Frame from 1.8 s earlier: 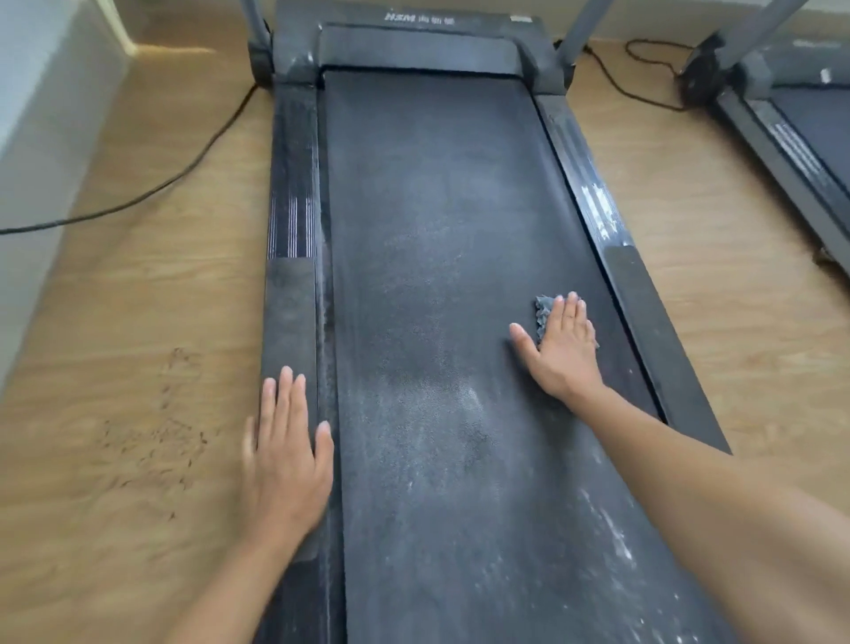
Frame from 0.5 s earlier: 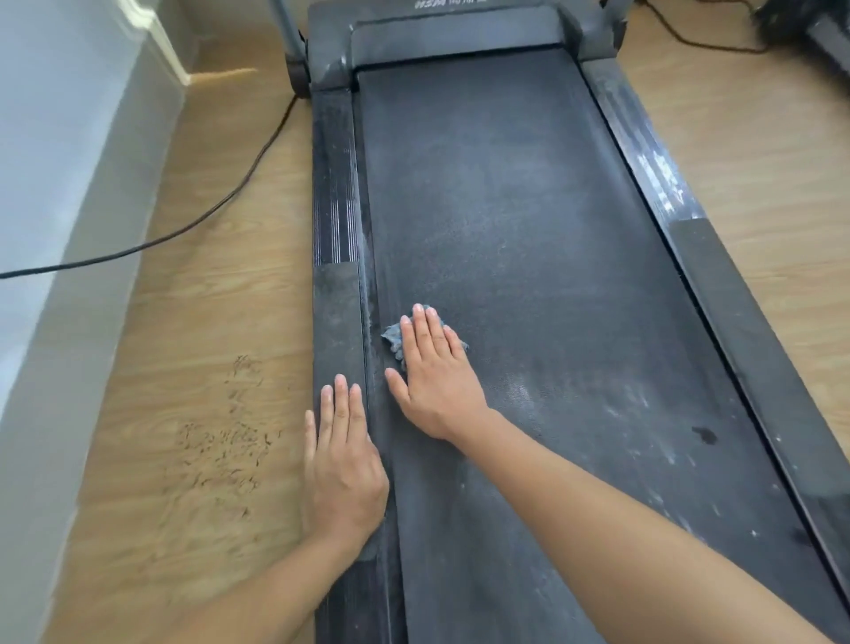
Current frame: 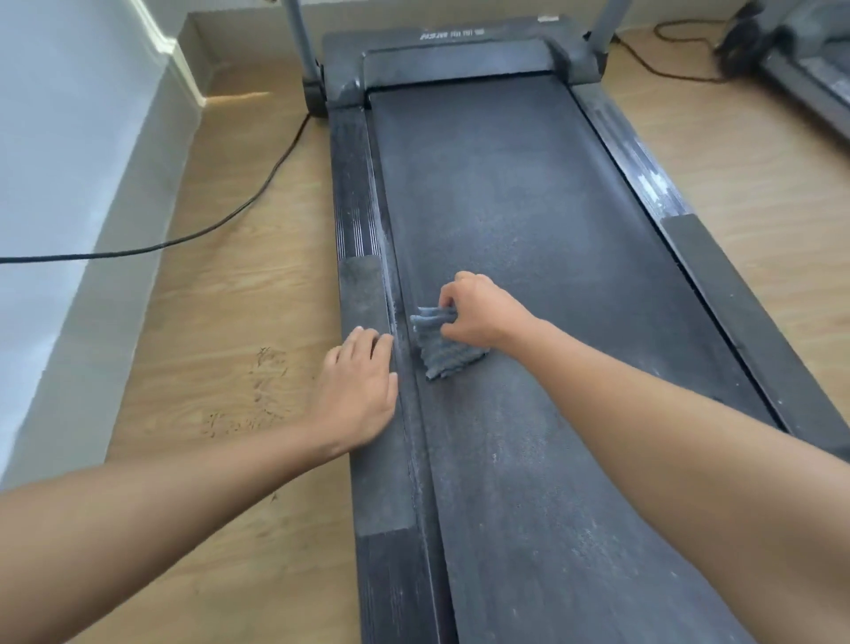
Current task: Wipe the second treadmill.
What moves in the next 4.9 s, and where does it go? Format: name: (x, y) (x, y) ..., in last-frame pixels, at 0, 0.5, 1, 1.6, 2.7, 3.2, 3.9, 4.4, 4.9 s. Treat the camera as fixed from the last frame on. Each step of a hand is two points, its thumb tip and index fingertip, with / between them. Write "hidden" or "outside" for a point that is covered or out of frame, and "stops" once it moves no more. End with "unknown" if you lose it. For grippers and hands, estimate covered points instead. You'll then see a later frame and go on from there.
blue-gray striped cleaning cloth: (448, 340) (420, 340) (458, 493) (443, 381) (498, 382) (553, 519) (595, 530) (591, 373) (628, 370)
left hand: (392, 371)/(385, 353) (382, 346)/(375, 324) (383, 337)/(383, 307) (392, 348)/(389, 311) (411, 364)/(405, 332) (437, 406)/(417, 336) (435, 414)/(415, 340) (425, 396)/(416, 337) (455, 398)/(424, 350)
right hand: (451, 323)/(447, 315) (437, 348)/(437, 335) (440, 527)/(446, 457) (427, 398)/(432, 349) (470, 393)/(485, 345) (528, 558)/(532, 479) (561, 569)/(572, 485) (555, 406)/(573, 341) (581, 378)/(617, 327)

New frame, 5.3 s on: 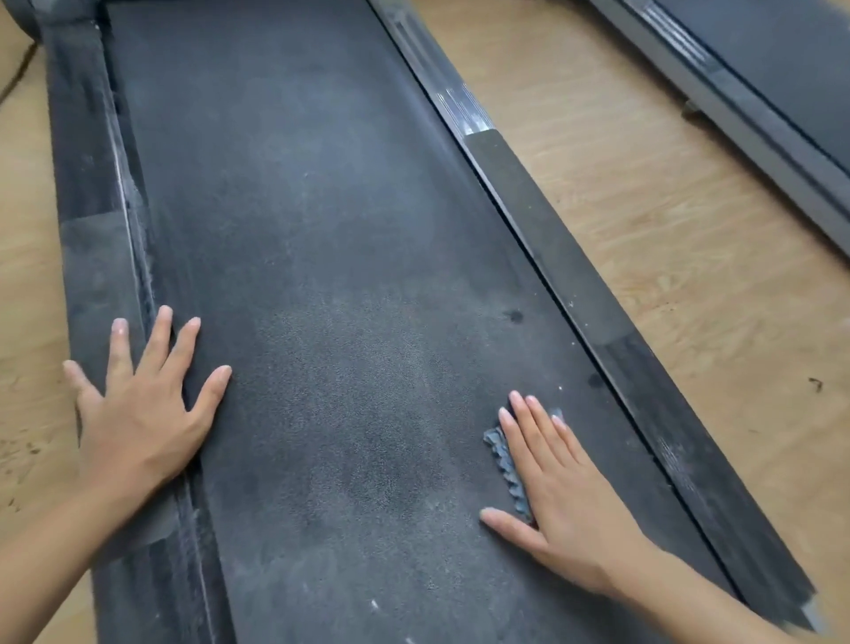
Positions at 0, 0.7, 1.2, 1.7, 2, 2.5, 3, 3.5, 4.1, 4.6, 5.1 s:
blue-gray striped cleaning cloth: (529, 465) (561, 422) (483, 259) (538, 357) (488, 283) (496, 180) (385, 253) (431, 317) (435, 357) (433, 374) (401, 327)
left hand: (220, 366)/(190, 323) (224, 369)/(191, 327) (215, 367)/(186, 323) (210, 366)/(186, 322) (214, 366)/(191, 321) (208, 370)/(188, 329) (311, 311)/(317, 302) (424, 341)/(416, 351) (434, 351)/(420, 351) (438, 341)/(430, 362) (369, 306)/(375, 303)
right hand: (483, 503)/(507, 411) (521, 464)/(536, 376) (440, 279)/(473, 227) (491, 381)/(523, 311) (486, 280)/(480, 247) (516, 200)/(525, 193) (399, 236)/(395, 236) (438, 314)/(426, 317) (485, 332)/(514, 326) (438, 350)/(447, 351) (458, 421)/(468, 430)

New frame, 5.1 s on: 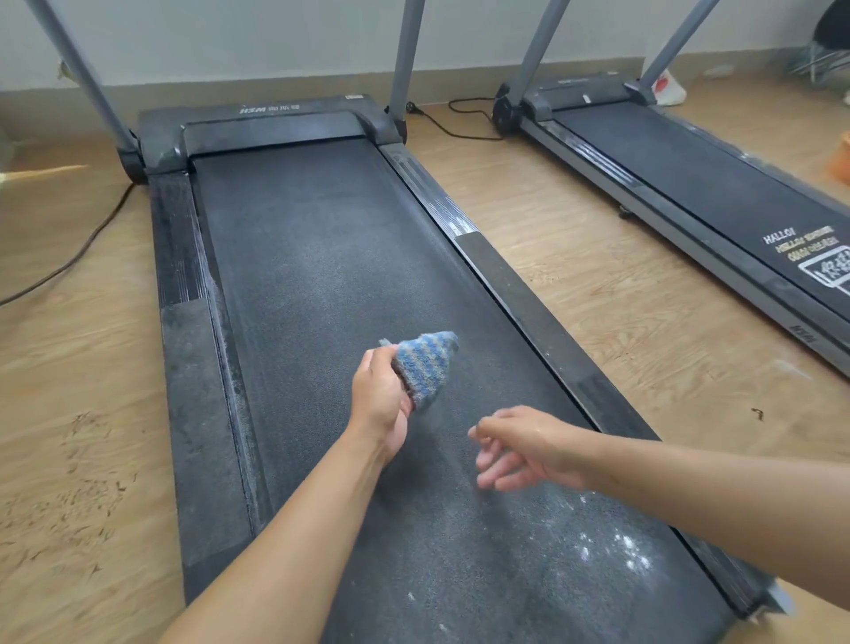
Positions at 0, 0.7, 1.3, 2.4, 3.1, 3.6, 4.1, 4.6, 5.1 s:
blue-gray striped cleaning cloth: (424, 365) (473, 392) (516, 412) (473, 309) (371, 337) (321, 356) (462, 283) (272, 328) (388, 327)
left hand: (400, 351)/(405, 349) (459, 358)/(413, 336) (500, 399)/(493, 396) (260, 521)/(217, 485) (258, 520)/(224, 489) (252, 521)/(220, 490) (256, 516)/(224, 484) (253, 521)/(222, 486) (257, 518)/(217, 486)
right hand: (470, 432)/(478, 442) (473, 380)/(469, 374) (511, 409)/(506, 389) (439, 322)/(460, 290) (349, 354)/(353, 320) (289, 374)/(304, 335) (428, 290)/(459, 273) (252, 354)/(253, 318) (350, 335)/(375, 308)

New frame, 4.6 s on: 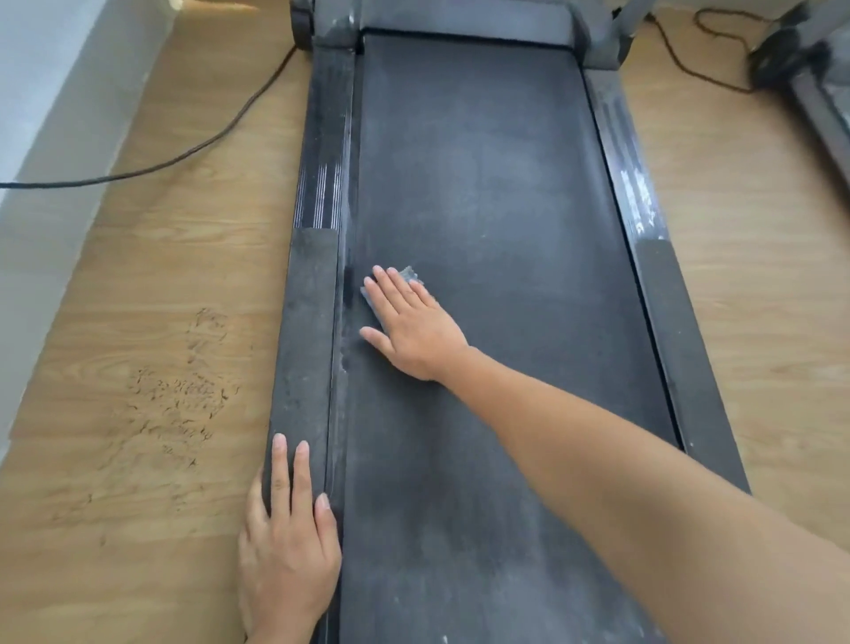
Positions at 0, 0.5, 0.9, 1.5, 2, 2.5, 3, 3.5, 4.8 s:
blue-gray striped cleaning cloth: (396, 297) (518, 343) (491, 363) (378, 404) (611, 422) (518, 427) (399, 474) (660, 451) (632, 502)
right hand: (369, 322)/(380, 276) (475, 339)/(511, 309) (461, 380)/(479, 335) (311, 446)/(354, 376) (546, 410)/(605, 384) (472, 456)/(499, 393) (338, 507)/(382, 436) (613, 447)/(657, 414) (565, 489)/(626, 460)

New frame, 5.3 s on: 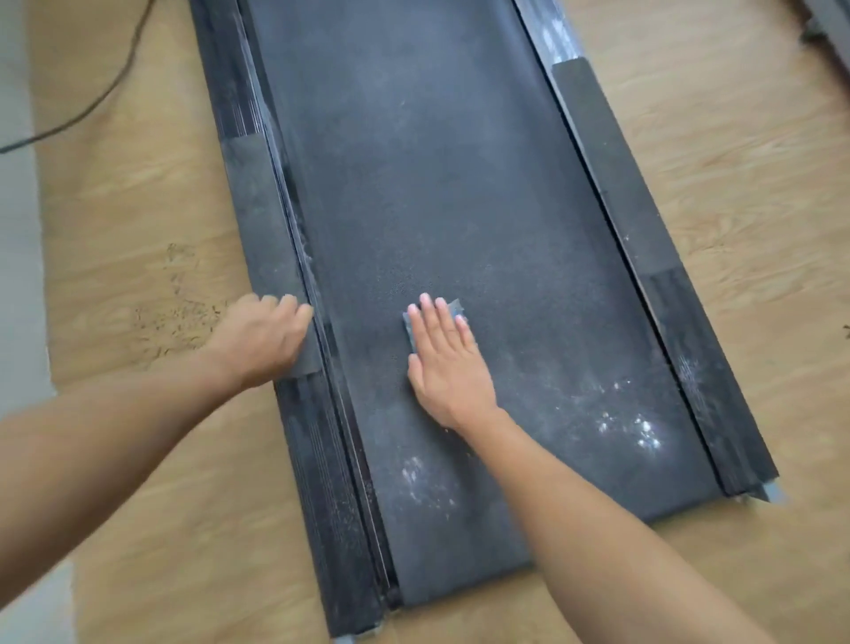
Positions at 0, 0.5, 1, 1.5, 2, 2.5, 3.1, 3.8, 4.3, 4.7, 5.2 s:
blue-gray striped cleaning cloth: (437, 333) (573, 307) (466, 361) (382, 338) (370, 328) (360, 315) (363, 326) (394, 289) (402, 288) (483, 492) (478, 369)
left hand: (293, 322)/(283, 332) (313, 293)/(306, 294) (316, 292)/(306, 294) (308, 291)/(307, 294) (298, 292)/(306, 290) (297, 291)/(305, 290) (294, 293)/(312, 270) (297, 297)/(309, 276) (303, 296)/(310, 275) (356, 320)/(334, 280) (393, 342)/(355, 280)
right hand: (418, 354)/(420, 310) (558, 321)/(568, 278) (478, 337)/(465, 334) (404, 370)/(375, 357) (333, 356)/(350, 307) (323, 331)/(343, 286) (327, 339)/(343, 297) (350, 315)/(379, 266) (357, 308)/(384, 257) (440, 524)/(460, 459) (433, 397)/(459, 343)

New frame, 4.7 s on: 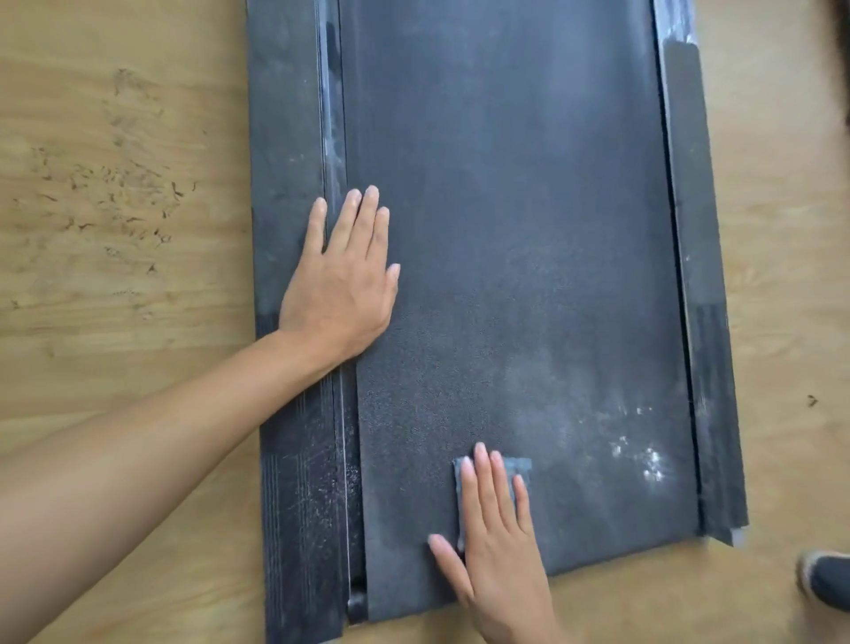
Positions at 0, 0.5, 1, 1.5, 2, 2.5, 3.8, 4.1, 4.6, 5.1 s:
blue-gray striped cleaning cloth: (491, 502) (521, 360) (532, 235) (548, 509) (546, 292) (561, 452) (629, 476) (607, 232) (641, 333) (676, 460)
left hand: (389, 261)/(372, 201) (431, 303)/(400, 208) (421, 300)/(412, 248) (419, 294)/(410, 242) (413, 286)/(412, 241) (435, 303)/(410, 247) (448, 340)/(414, 281) stops
right hand: (433, 530)/(466, 457) (459, 381)/(503, 323) (477, 244)/(516, 196) (488, 521)/(532, 460) (483, 293)/(532, 246) (502, 473)/(540, 409) (575, 498)/(603, 434) (557, 238)/(592, 191) (590, 343)/(617, 289) (623, 478)/(655, 420)

